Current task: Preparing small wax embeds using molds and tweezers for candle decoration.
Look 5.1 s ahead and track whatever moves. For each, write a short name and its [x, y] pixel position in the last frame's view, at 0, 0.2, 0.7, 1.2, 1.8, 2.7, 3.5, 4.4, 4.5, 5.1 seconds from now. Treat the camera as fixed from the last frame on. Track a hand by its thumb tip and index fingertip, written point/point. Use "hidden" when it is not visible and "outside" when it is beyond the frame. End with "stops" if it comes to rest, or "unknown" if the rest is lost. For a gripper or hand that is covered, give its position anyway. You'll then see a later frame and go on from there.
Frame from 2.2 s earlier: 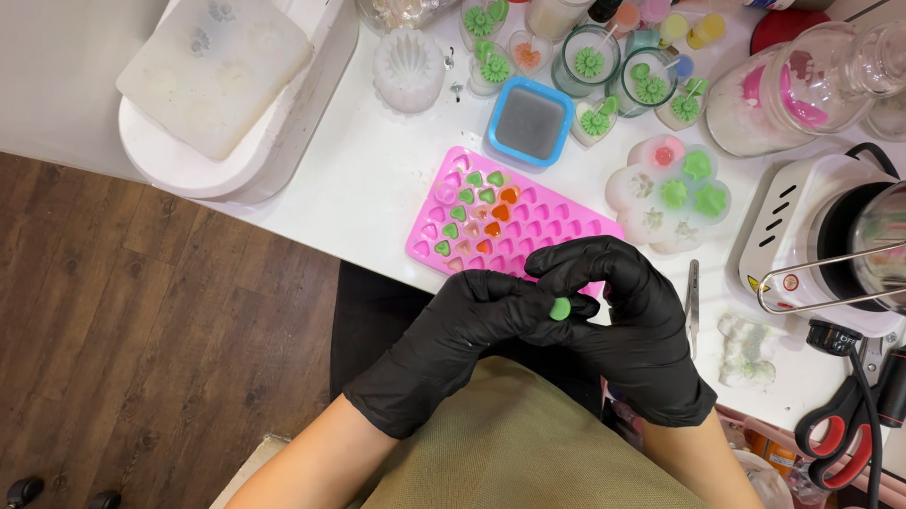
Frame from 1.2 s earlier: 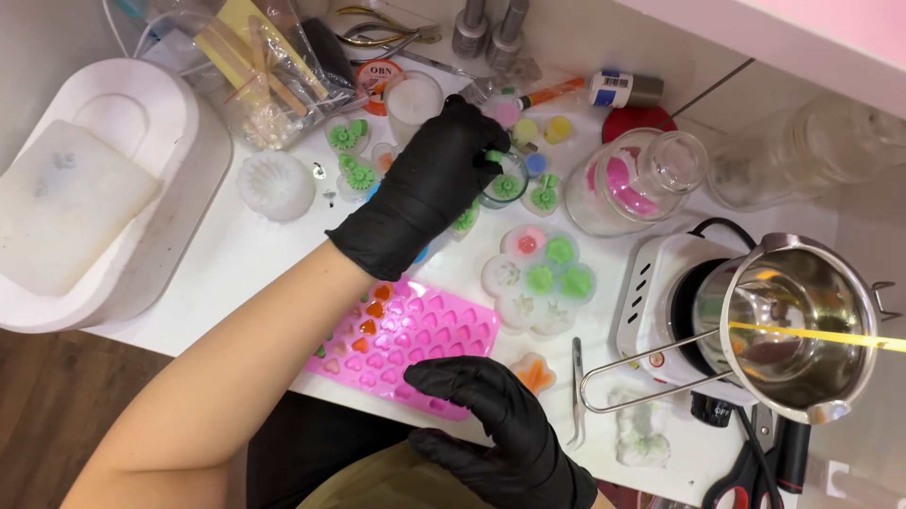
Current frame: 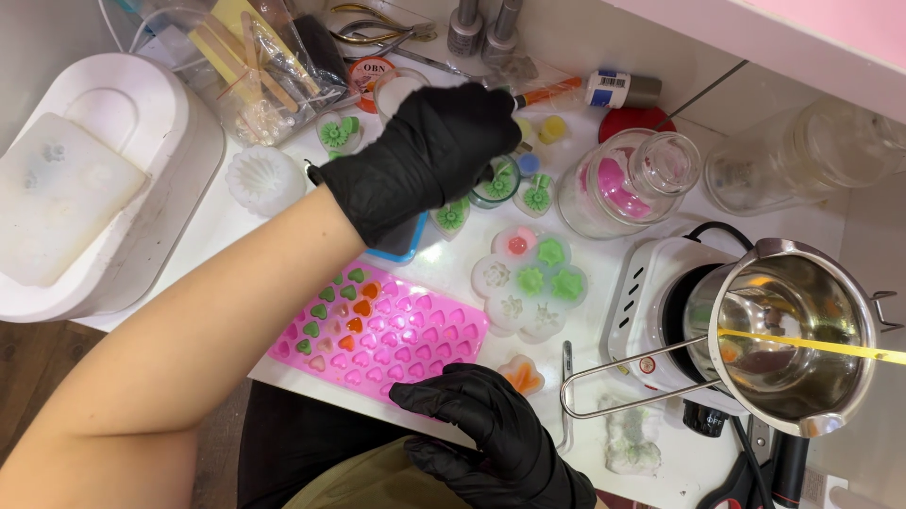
left hand: [488, 149]/[505, 134] [488, 151]/[494, 141] [505, 172]/[505, 148] [504, 169]/[498, 151] [495, 147]/[493, 133] [464, 135]/[473, 120] [286, 329]/[274, 287] [330, 288]/[307, 277] [334, 283]/[306, 274] [328, 283]/[304, 270]
right hand: [416, 453]/[403, 393] [417, 455]/[403, 395] [415, 457]/[405, 399] [412, 457]/[405, 401] [411, 456]/[406, 407] [412, 467]/[397, 408] [423, 425]/[413, 385] [374, 376]/[377, 355] [372, 375]/[376, 357] [362, 403]/[367, 369]

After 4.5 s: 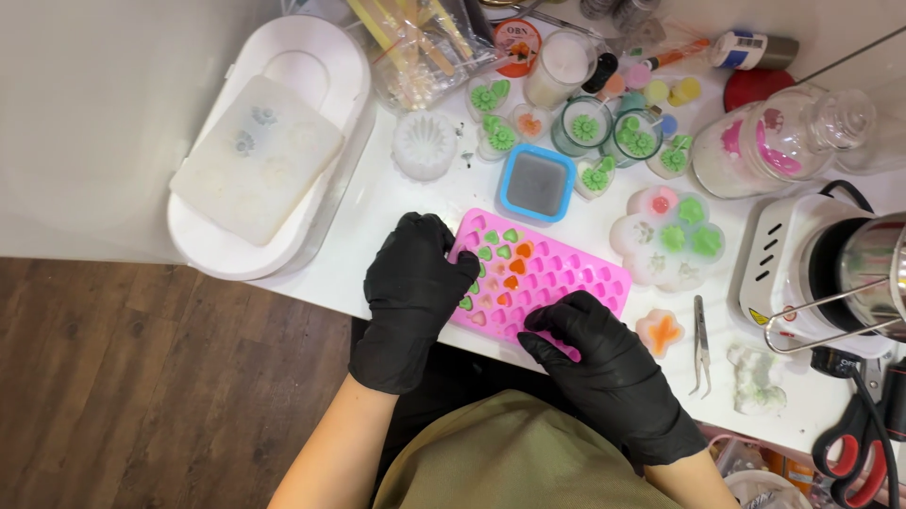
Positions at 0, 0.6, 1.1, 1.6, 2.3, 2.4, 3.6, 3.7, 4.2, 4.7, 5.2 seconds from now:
small silicone mold with orange starfish: [660, 332] [660, 332] [660, 332] [660, 332] [660, 327] [658, 334] [630, 246] [637, 240] stops
curved metal tweezers: [701, 345] [701, 345] [701, 345] [701, 345] [701, 345] [701, 345] [701, 345] [701, 345] [701, 345] [701, 345] [690, 330]
left hand: [471, 259]/[444, 250] [470, 259]/[444, 246] [419, 276]/[399, 257] [417, 280]/[403, 261] [426, 284]/[416, 266] [443, 294]/[439, 271] [613, 259]/[622, 214] [614, 256]/[622, 213] [408, 266]/[402, 254] [421, 270]/[417, 263] [520, 282]/[495, 224]
right hand: [529, 343]/[531, 327] [532, 367]/[538, 336] [664, 387]/[686, 336] [628, 365]/[661, 297] [638, 358]/[668, 296] [636, 363]/[670, 302] [630, 333]/[683, 266] [632, 331]/[685, 265] [627, 329]/[636, 309] [622, 332]/[633, 340] [680, 363]/[710, 323]

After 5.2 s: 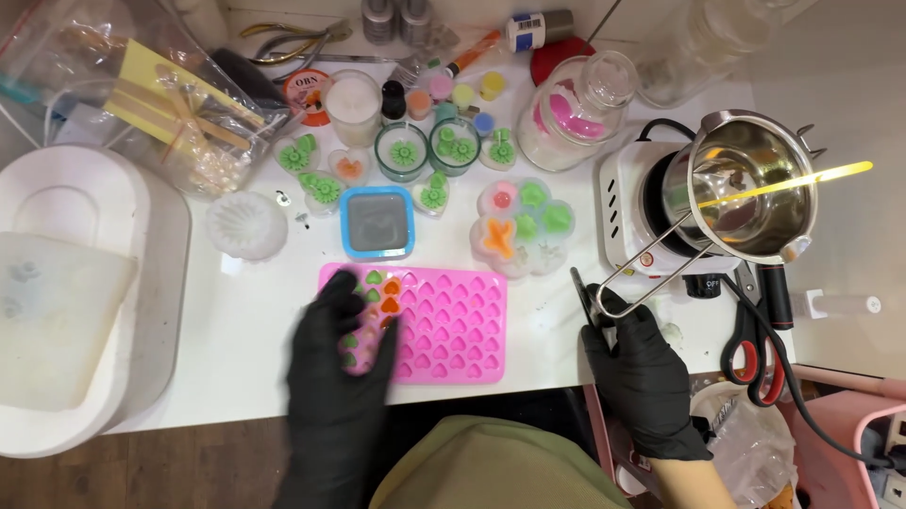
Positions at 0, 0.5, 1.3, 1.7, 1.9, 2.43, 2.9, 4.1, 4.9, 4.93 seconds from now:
curved metal tweezers: [585, 304] [601, 318] [590, 223] [580, 197] [577, 195] [578, 192] [574, 190] [582, 194] [569, 180] [568, 181]
left hand: [400, 328]/[351, 283] [530, 280]/[488, 177] [530, 285]/[489, 180] [531, 284]/[487, 182] [532, 286]/[487, 183] [534, 286]/[489, 183] [533, 284]/[488, 182] [533, 281]/[488, 182] [541, 281]/[477, 183] [541, 279]/[477, 183]
right hand: [588, 336]/[599, 291] [604, 352]/[608, 325] [551, 225]/[555, 204] [573, 203]/[557, 190] [567, 202]/[553, 189] [566, 203]/[552, 190] [556, 207]/[546, 190] [543, 193]/[551, 183] stops

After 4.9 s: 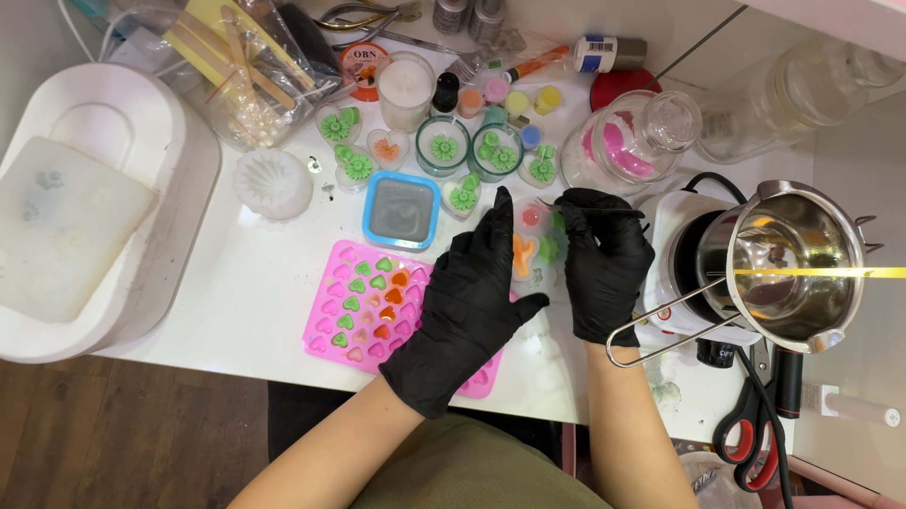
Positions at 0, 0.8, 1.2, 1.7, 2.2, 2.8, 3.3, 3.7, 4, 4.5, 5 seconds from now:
curved metal tweezers: [592, 212] [589, 238] [592, 234] [601, 226] [606, 227] [831, 384] outside outside outside outside outside
left hand: [540, 306]/[498, 192] [530, 264]/[509, 179] [525, 267]/[506, 184] [510, 283]/[489, 200] [425, 344]/[389, 271] [352, 370]/[307, 304] [359, 356]/[325, 282] [559, 361]/[630, 333] [712, 327]/[797, 311] [726, 301]/[760, 275] [389, 265]/[427, 238]
right hand: [568, 216]/[575, 203] [566, 238]/[578, 227] [565, 235]/[578, 218] [573, 224]/[582, 210] [575, 222]/[585, 211] [845, 405]/[804, 330] [874, 307]/[883, 289] [848, 318]/[884, 290] [854, 324]/[894, 294] [867, 332]/outside [889, 492]/[904, 492]

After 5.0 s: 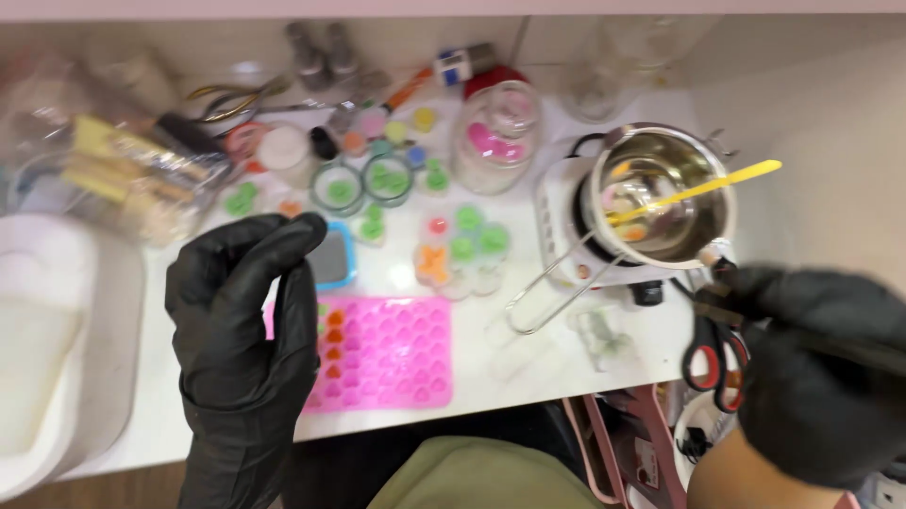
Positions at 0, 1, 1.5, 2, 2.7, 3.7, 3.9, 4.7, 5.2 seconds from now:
curved metal tweezers: [800, 336] [439, 317] [342, 334] [349, 330] [344, 326] [337, 326] [332, 329] [334, 319] [330, 319]
left hand: [299, 271]/[315, 234] [269, 373]/[259, 340] [286, 355]/[277, 349] [285, 351]/[274, 347] stops
right hand: [765, 311]/[777, 307] [417, 336]/[409, 315] [329, 348]/[319, 324] [334, 338]/[329, 323] [332, 334]/[325, 318] [329, 333]/[323, 318] [326, 337]/[315, 324] [327, 328]/[319, 315] [322, 330]/[318, 320]

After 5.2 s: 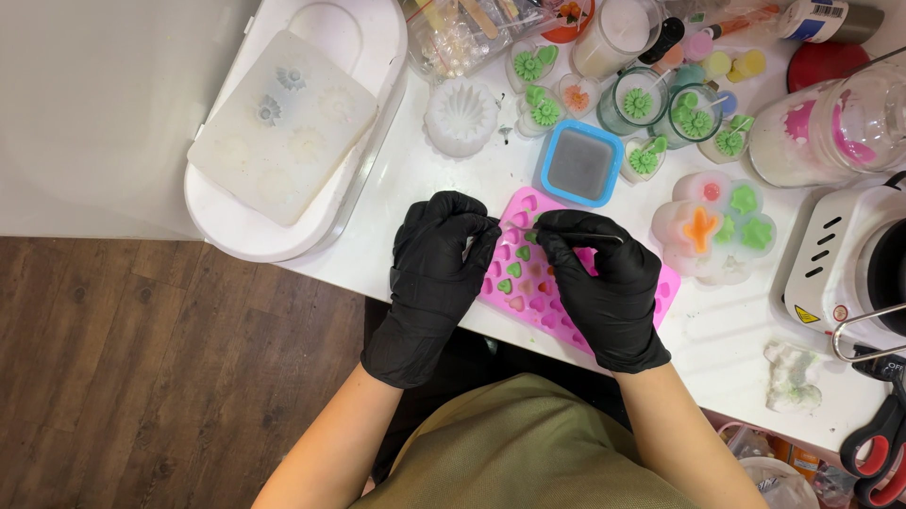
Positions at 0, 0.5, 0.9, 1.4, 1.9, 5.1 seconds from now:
curved metal tweezers: [566, 233] [558, 237] [588, 224] [585, 223] [587, 221] outside
left hand: [492, 235]/[488, 228] [493, 234]/[487, 226] [498, 229]/[492, 217] [499, 228]/[496, 209] [499, 225]/[496, 210] unknown
right hand: [545, 240]/[558, 228] [539, 243]/[550, 231] [567, 229]/[583, 222] [562, 229]/[576, 223] [563, 227]/[577, 219] outside

